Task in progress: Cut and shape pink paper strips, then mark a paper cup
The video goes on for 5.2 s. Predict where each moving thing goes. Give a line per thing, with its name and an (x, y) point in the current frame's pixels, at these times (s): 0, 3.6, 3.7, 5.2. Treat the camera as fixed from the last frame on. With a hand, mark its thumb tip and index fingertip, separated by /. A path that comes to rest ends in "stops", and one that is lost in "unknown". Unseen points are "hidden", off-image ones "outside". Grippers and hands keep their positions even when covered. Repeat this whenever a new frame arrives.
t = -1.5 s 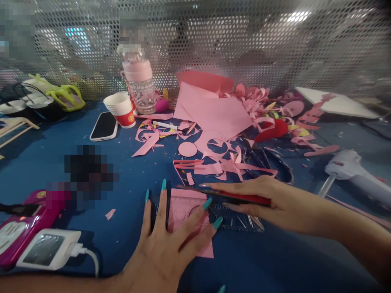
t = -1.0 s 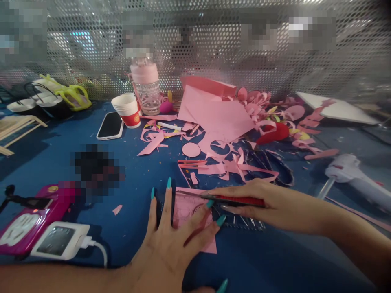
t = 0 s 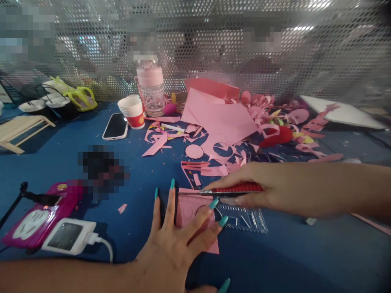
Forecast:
red craft knife: (232, 190) hidden hidden (235, 176)
clear plastic stencil ruler: (222, 214) (225, 218) (225, 217) (227, 227)
left hand: (216, 292)/(221, 224) (212, 287)/(223, 229) (211, 283)/(222, 229) (205, 272)/(219, 228)

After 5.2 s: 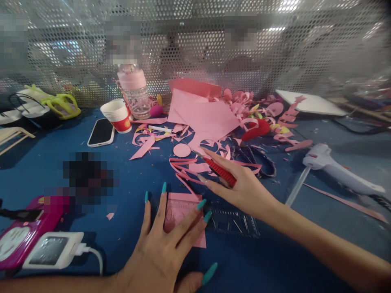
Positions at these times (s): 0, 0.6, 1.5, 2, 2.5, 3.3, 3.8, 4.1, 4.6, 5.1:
red craft knife: (217, 168) (216, 167) (224, 161) (233, 141) (242, 152) stops
clear plastic stencil ruler: (213, 218) (212, 218) (212, 214) (197, 204) (160, 178) (138, 177) stops
small pink paper sheet: (185, 219) (185, 218) (186, 219) (173, 197) (180, 200) (175, 202) stops
pink paper strip: (188, 187) (194, 177) (194, 177) (194, 177) (193, 174) (197, 169) (203, 172) (198, 175) (192, 175) (195, 166)
bunch of pink paper strips: hidden hidden hidden hidden (207, 174) (188, 163) (194, 168) (186, 160) (177, 158) (169, 144)
left hand: (196, 264)/(206, 220) (190, 258)/(206, 220) (199, 272)/(210, 223) (175, 215)/(193, 200) (164, 216)/(171, 200) (195, 185)/(204, 163) (196, 188)/(204, 183) (185, 167)/(191, 165) (182, 159)/(178, 167) (176, 153)/(173, 162)
right hand: (205, 181)/(204, 147) (204, 184)/(208, 148) (216, 164)/(215, 154) (241, 156)/(245, 140) (211, 180)/(217, 171) (210, 174)/(204, 180) (217, 182)/(217, 187) (207, 163)/(202, 164) (190, 195)/(196, 186) (199, 172)/(200, 159)

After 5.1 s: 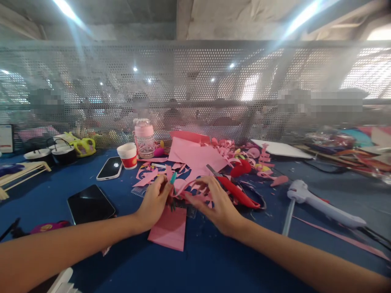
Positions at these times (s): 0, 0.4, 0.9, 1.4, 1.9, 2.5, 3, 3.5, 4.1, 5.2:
pink paper strip: (191, 196) (188, 203) (187, 206) (192, 201) (209, 204) (196, 202) (192, 203) (205, 188) (208, 188) (205, 180)
bunch of pink paper strips: (169, 175) (173, 179) (181, 186) (183, 185) (182, 225) (177, 189) (180, 187) (172, 191) (174, 191) (180, 186)
left hand: (174, 181)/(171, 190) (180, 185)/(179, 189) (185, 195)/(182, 199) (183, 189)/(182, 196) (189, 225)/(197, 235) (184, 187)/(178, 193) (184, 190)/(179, 195) (177, 179)/(174, 185) (180, 182)/(176, 185) (185, 189)/(184, 176)
right hand: (193, 197)/(194, 187) (191, 207)/(191, 207) (184, 212)/(189, 210) (191, 198)/(191, 212) (213, 174)/(214, 188) (203, 179)/(205, 191) (202, 180)/(196, 185) (197, 186)/(198, 189) (201, 179)/(204, 188) (202, 184)/(208, 186)

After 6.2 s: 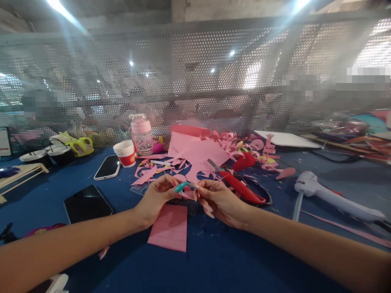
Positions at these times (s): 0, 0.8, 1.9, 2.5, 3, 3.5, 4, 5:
pink paper strip: (190, 190) (190, 180) (185, 193) (196, 191) (196, 192) (188, 198) (184, 193) (186, 196)
bunch of pink paper strips: (181, 188) (183, 202) (180, 194) (183, 204) (181, 187) (177, 182) (174, 181) (176, 185)
left hand: (182, 188)/(177, 188) (187, 191)/(184, 195) (180, 184)/(182, 189) (192, 196)/(182, 203) (190, 194)/(188, 193) (183, 183)/(182, 187) (183, 187)/(184, 190) (187, 193)/(185, 198)
right hand: (196, 186)/(199, 190) (192, 189)/(189, 187) (193, 188)/(194, 187) (187, 206)/(193, 215) (184, 206)/(187, 211) (194, 200)/(189, 179) (186, 203)/(183, 187) (183, 207)/(193, 186)

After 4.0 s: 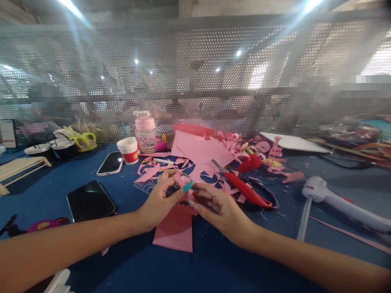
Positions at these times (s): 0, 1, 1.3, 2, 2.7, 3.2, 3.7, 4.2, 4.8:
pink paper strip: (190, 194) (192, 196) (192, 197) (195, 211) (200, 192) (201, 203) (206, 228) (195, 203) (197, 195)
bunch of pink paper strips: (180, 181) (182, 185) (184, 187) (186, 190) (181, 183) (183, 180) stops
left hand: (189, 188)/(190, 190) (193, 193)/(190, 198) (197, 196)/(197, 192) (199, 197)/(198, 199) (167, 172)/(166, 179) (183, 195)/(193, 180) (204, 219)/(208, 227) (198, 202)/(196, 194) (194, 193)/(196, 192)
right hand: (192, 203)/(188, 187) (189, 208)/(199, 187) (194, 204)/(193, 186) (193, 216)/(203, 215) (210, 194)/(208, 198) (208, 208)/(208, 210) (212, 217)/(212, 230) (196, 203)/(204, 215) (200, 190)/(207, 204)

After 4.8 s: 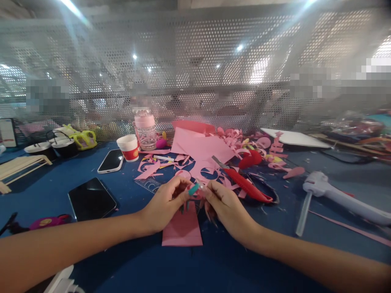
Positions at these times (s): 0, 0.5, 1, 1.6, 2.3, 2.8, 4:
left hand: (195, 189)/(196, 188) (194, 187)/(199, 183) (205, 201)/(200, 191) (201, 199)/(195, 189) (200, 202)/(195, 193) (196, 189)/(192, 207) (198, 198)/(191, 204)
right hand: (201, 186)/(207, 200) (199, 183)/(204, 198) (199, 185)/(203, 199) stops

